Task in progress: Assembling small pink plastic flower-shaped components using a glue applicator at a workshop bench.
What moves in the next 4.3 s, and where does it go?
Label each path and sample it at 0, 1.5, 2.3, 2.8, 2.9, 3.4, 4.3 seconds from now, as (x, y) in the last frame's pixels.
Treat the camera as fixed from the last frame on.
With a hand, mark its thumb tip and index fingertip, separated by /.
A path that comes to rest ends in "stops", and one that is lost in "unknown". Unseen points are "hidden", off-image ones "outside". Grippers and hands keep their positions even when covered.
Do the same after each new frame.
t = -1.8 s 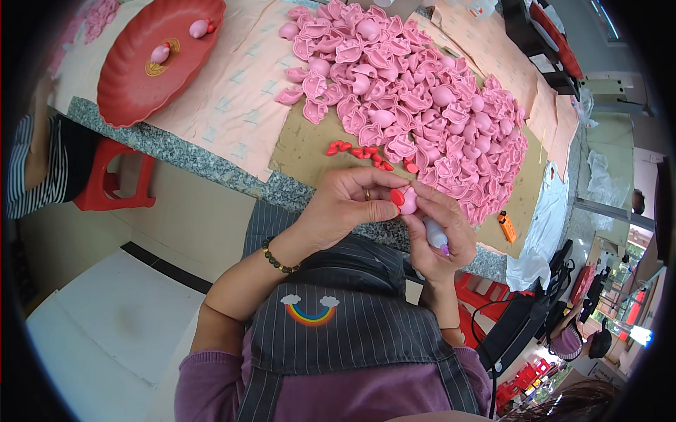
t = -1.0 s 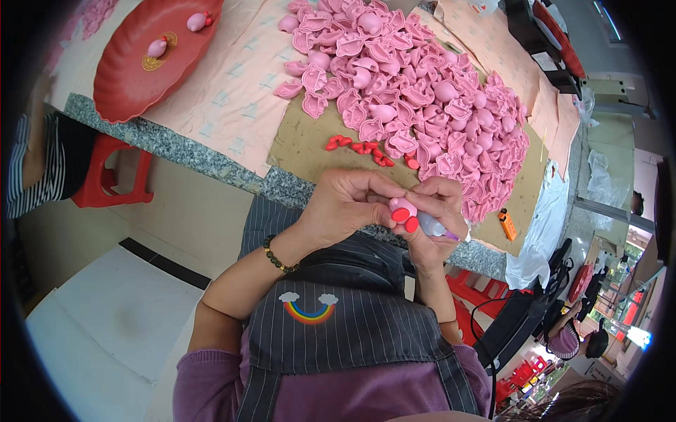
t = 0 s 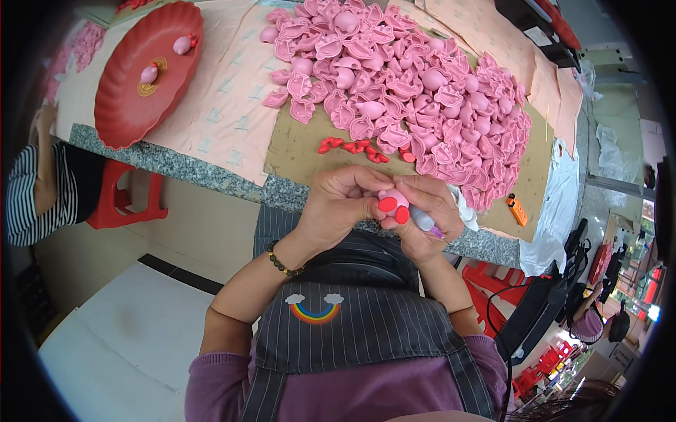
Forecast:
glue bottle with purple nozzle: (424, 220) (403, 228) (404, 223) (404, 232) (404, 233) (404, 233) (413, 209)
left hand: (382, 209)/(383, 187) (374, 190)/(382, 187) (376, 217)/(391, 192) (373, 211)/(389, 201) (374, 211)/(390, 202) (372, 208)/(387, 201) (381, 203)/(383, 177)
right hand: (382, 221)/(400, 186) (376, 212)/(399, 203) (376, 206)/(396, 192) (395, 205)/(398, 194) (399, 205)/(398, 196) (388, 218)/(397, 196) (369, 217)/(394, 166)

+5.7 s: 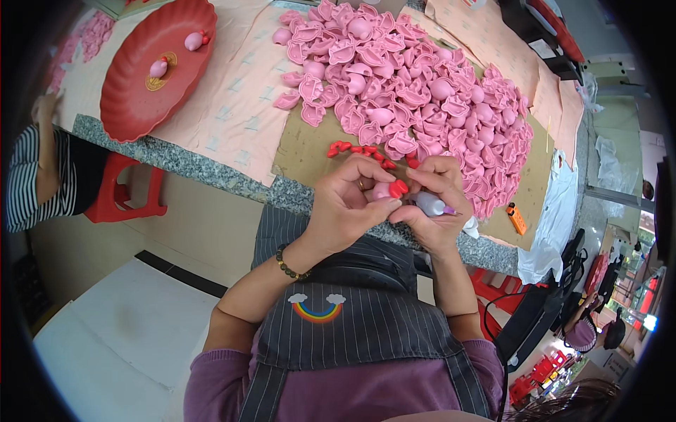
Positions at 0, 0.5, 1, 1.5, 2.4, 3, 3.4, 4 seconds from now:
glue bottle with purple nozzle: (430, 204) (434, 210) (437, 219) (428, 203) (413, 215) (419, 202) stops
left hand: (394, 203)/(392, 179) (389, 212)/(395, 184) (390, 210)/(394, 191) (393, 212)/(394, 184) (384, 201)/(393, 183) (381, 191)/(384, 165) (390, 202)/(397, 182) (384, 198)/(396, 183)
right hand: (392, 221)/(408, 175) (395, 225)/(406, 192) (394, 225)/(405, 200) (395, 219)/(410, 188) (378, 217)/(400, 197) (384, 215)/(395, 169) (383, 218)/(393, 173) (377, 212)/(393, 177)

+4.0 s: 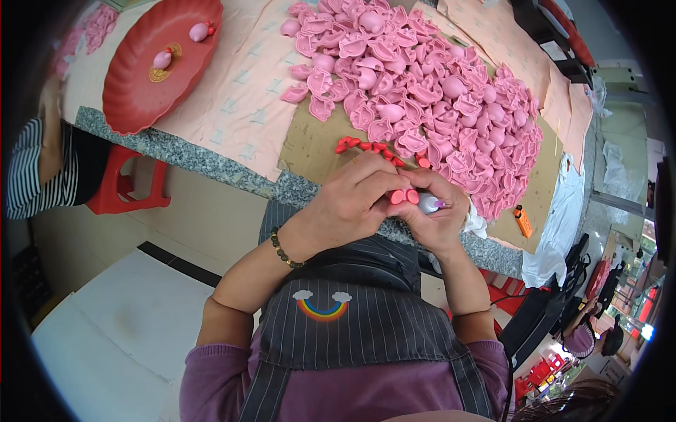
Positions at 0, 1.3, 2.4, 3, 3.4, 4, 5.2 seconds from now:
pink toy body with red feet: (402, 196) (153, 99) stops
glue bottle with purple nozzle: (429, 203) (367, 213) (415, 193) (420, 193) (415, 200) (426, 197) (426, 200)
pink plastic half shell: (295, 93) (287, 132) (367, 174) (372, 179) (375, 185) (367, 169) (383, 181)
red plastic feet piece: (346, 143) (346, 143) (383, 173) (388, 178) (386, 189) (375, 181) (368, 183)
left hand: (393, 197)/(407, 183) (292, 131)/(287, 113) (369, 184)/(375, 163) (373, 189)/(380, 169) (365, 184)/(377, 178) (366, 178)/(374, 146) (371, 193)/(375, 159)
right hand: (386, 211)/(403, 176) (361, 186)/(357, 171) (388, 182)/(385, 161) (379, 187)/(392, 169) (371, 196)/(389, 181) (389, 186)/(399, 172) (393, 186)/(392, 175)

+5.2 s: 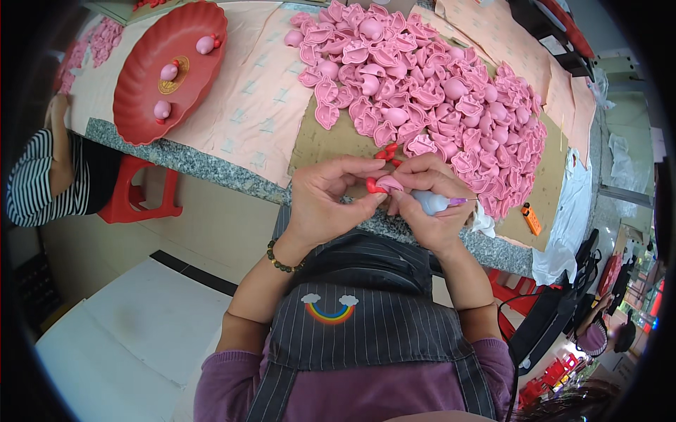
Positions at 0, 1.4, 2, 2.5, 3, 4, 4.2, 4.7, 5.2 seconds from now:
glue bottle with purple nozzle: (432, 200) (465, 203) (469, 221) (458, 219) (457, 221) (456, 219) stops
pink plastic half shell: (389, 184) (400, 188) (403, 181) (403, 182) hidden hidden (403, 181) stops
red plastic feet piece: (374, 186) (384, 184) (390, 182) (390, 184) hidden hidden (391, 182) stops
left hand: (378, 196)/(381, 162) (389, 193)/(400, 165) (396, 195)/(402, 167) (397, 197)/(402, 168) unknown
right hand: (399, 187)/(397, 177) (460, 213)/(463, 188) (443, 229)/(473, 206) (434, 224)/(461, 205) (432, 226)/(461, 208) (432, 222)/(459, 204) stops

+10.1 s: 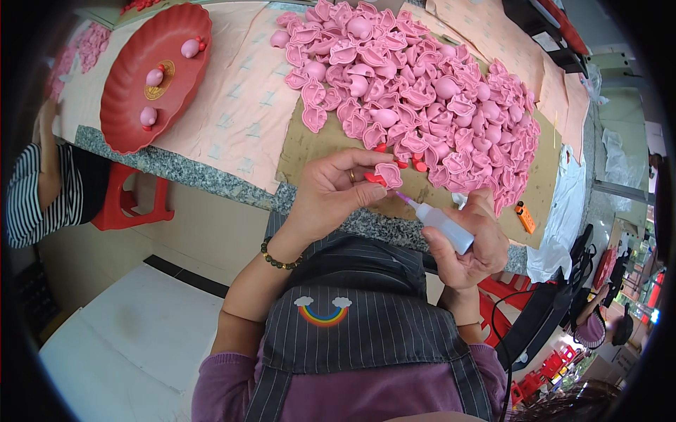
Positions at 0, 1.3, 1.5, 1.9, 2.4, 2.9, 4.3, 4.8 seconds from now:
glue bottle with purple nozzle: (446, 227) (451, 229) (449, 229) (444, 229) (453, 229) (467, 223) (452, 209) (454, 211)
right hand: (424, 230)/(449, 215) (429, 228)/(454, 217) (426, 231)/(452, 216) (421, 229)/(449, 214) (429, 230)/(454, 215) (453, 226)/(463, 214) (435, 210)/(453, 200) (436, 213)/(455, 201)

